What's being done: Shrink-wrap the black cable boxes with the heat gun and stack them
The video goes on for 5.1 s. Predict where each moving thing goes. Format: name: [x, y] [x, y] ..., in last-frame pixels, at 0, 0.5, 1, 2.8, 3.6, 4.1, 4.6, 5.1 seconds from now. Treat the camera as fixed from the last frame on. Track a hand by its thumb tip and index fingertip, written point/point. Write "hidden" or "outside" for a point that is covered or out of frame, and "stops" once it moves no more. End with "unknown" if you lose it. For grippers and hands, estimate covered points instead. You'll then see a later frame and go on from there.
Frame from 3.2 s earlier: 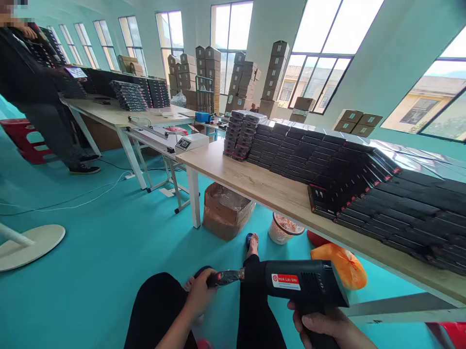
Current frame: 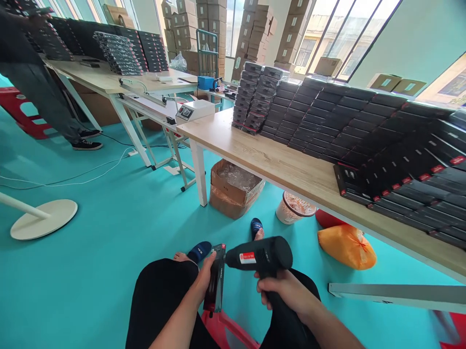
black heat gun: [264, 257] [255, 247] [280, 282] [279, 270] [267, 272] [264, 263] [258, 249] [271, 233]
black cable box: hidden hidden [208, 264] [216, 271] [219, 276] [216, 273] [213, 272] [214, 269]
right hand: [258, 283]/[255, 278] [255, 284]/[252, 275] [278, 308]/[267, 306] [272, 298]/[263, 290] [267, 304]/[258, 294] [263, 308]/[263, 312] [262, 289]/[270, 294] [266, 264]/[263, 259]

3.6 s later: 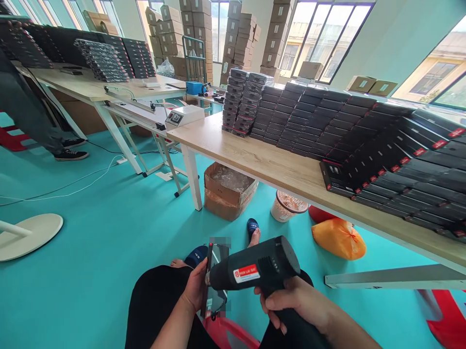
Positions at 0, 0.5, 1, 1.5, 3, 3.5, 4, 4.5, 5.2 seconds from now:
black heat gun: [262, 269] [258, 261] [252, 247] [264, 231] [261, 285] [260, 274] [260, 265] [280, 269] [274, 274]
black cable box: [216, 279] [213, 277] [211, 276] [211, 274] [197, 262] [201, 260] [196, 258] [201, 261] [212, 271]
left hand: [212, 257]/[220, 260] [208, 255]/[218, 257] [207, 253]/[218, 254] [204, 255]/[217, 254] [186, 255]/[200, 247] [187, 255]/[199, 250] [186, 254]/[196, 249] [195, 257]/[200, 246] [207, 264]/[207, 261]
right hand: [263, 299]/[255, 291] [259, 304]/[259, 308] [257, 285]/[265, 289] [260, 261]/[257, 257] [255, 317]/[252, 316] unknown

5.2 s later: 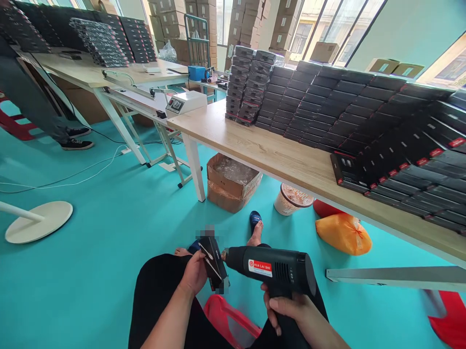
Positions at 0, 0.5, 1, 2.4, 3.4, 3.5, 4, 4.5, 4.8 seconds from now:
black heat gun: [277, 269] [267, 228] [256, 284] [267, 246] [244, 240] [260, 224] [249, 261] [266, 271] [262, 226]
black cable box: [213, 262] [216, 269] [212, 266] [209, 269] [209, 266] [211, 265] [208, 263] [206, 256] [212, 265]
left hand: [208, 255]/[209, 252] [212, 262]/[216, 253] [210, 256]/[209, 253] [206, 248]/[217, 251] [203, 247]/[212, 244] [203, 246]/[215, 247] [202, 246]/[211, 244] [197, 244]/[208, 240] [206, 248]/[214, 245]
right hand: [268, 301]/[261, 294] [263, 253]/[260, 251] [272, 328]/[265, 310] [260, 270]/[256, 266] [247, 263]/[245, 257] [251, 259]/[249, 254] [258, 299]/[255, 289] [260, 304]/[258, 298] [251, 255]/[249, 248]

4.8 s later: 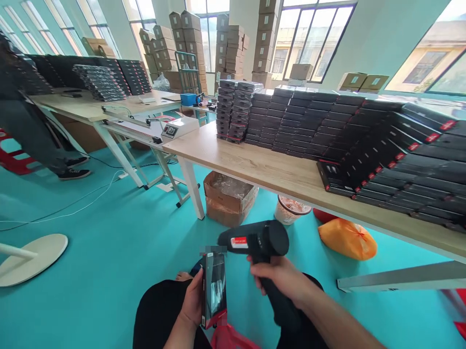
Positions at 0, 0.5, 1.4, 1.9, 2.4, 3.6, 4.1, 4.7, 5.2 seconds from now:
black heat gun: [258, 240] [254, 239] [263, 295] [280, 273] [257, 284] [280, 301] [253, 244] [285, 280] [284, 260]
black cable box: [214, 288] [210, 288] [202, 277] [199, 276] [195, 275] [208, 280] [215, 289] [216, 291] [217, 286]
right hand: [250, 271]/[248, 265] [252, 270]/[250, 265] [269, 329]/[262, 322] [268, 305]/[264, 302] [255, 313]/[253, 313] [278, 336]/[274, 337] [252, 279]/[250, 273] [281, 308]/[273, 308] [281, 279]/[275, 279]

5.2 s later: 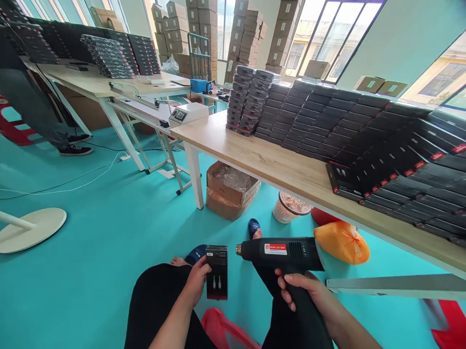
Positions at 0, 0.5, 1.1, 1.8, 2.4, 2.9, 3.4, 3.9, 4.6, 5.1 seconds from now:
black heat gun: [288, 255] [273, 263] [275, 267] [257, 266] [267, 276] [277, 266] [269, 287] [265, 247] [267, 245] [264, 253]
black cable box: [216, 272] [217, 265] [219, 261] [209, 259] [216, 260] [215, 269] [209, 279] [213, 278] [215, 281] [215, 276]
left hand: [212, 269]/[216, 261] [213, 271]/[219, 259] [211, 266]/[215, 255] [213, 264]/[215, 254] [213, 264]/[216, 255] [210, 263]/[210, 257] [205, 251]/[219, 253] [209, 255]/[215, 254] stops
right hand: [284, 273]/[277, 273] [265, 293]/[261, 288] [266, 295]/[262, 289] [260, 298]/[257, 291] [262, 313]/[259, 306] [268, 291]/[262, 287] [271, 324]/[268, 314] [252, 277]/[249, 272] [252, 272]/[250, 266] [258, 293]/[255, 285]

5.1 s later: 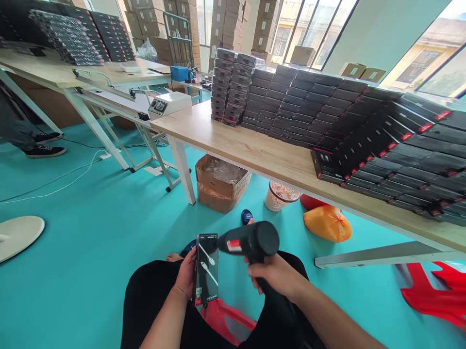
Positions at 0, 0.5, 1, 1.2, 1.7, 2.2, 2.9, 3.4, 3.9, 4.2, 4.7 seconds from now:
black heat gun: [251, 241] [248, 233] [247, 250] [251, 269] [250, 267] [263, 259] [266, 242] [257, 233] [263, 289] [268, 280] [271, 270]
black cable box: [207, 269] [205, 271] [206, 267] [203, 265] hidden hidden [215, 255] [209, 270] [201, 266] [194, 274] [197, 270]
right hand: [247, 279]/[244, 271] [243, 260]/[241, 254] [253, 283]/[249, 274] [259, 306]/[254, 296] [243, 300]/[240, 295] [255, 288]/[252, 284] [258, 268]/[256, 264] [256, 258]/[252, 254] [277, 330]/[267, 320] [278, 307]/[269, 300] [278, 306]/[276, 299]

